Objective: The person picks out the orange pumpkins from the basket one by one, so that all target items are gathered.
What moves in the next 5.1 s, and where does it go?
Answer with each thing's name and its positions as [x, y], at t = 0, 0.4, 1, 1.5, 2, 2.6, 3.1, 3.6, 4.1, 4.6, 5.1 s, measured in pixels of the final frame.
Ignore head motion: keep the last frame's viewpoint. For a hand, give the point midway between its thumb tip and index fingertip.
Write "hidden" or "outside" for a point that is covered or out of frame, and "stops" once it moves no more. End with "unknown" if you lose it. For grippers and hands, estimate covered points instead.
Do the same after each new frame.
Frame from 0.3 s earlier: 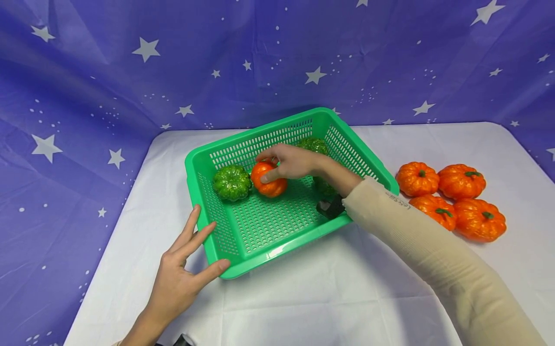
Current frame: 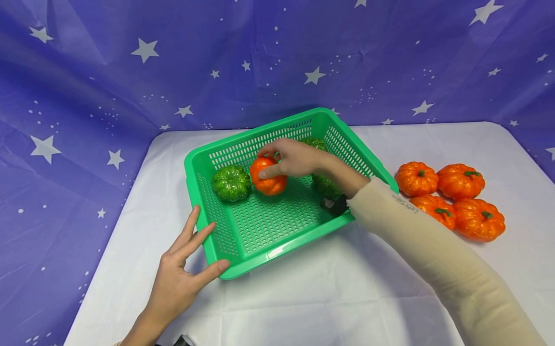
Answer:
orange pumpkin: [268, 177] [267, 169] [281, 173] [304, 175] [332, 178] [360, 189] [376, 203] [428, 227] [477, 252] [513, 268] [515, 270]
right hand: [255, 169] [257, 161] [275, 160] [306, 168] [332, 171] [356, 185] [379, 202] [433, 226] [480, 249] [512, 260] [517, 263]

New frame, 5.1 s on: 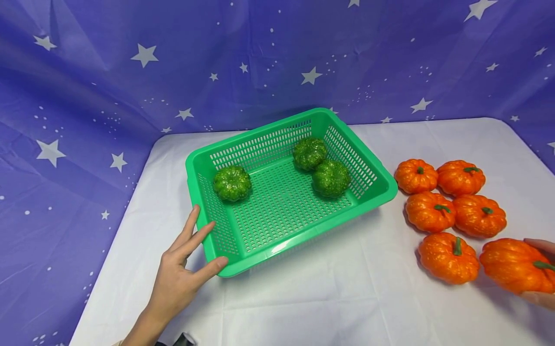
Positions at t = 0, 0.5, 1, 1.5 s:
orange pumpkin: [518, 266] [509, 266] [504, 264] [504, 264]
right hand: [520, 258] [507, 261] [503, 261] [502, 261]

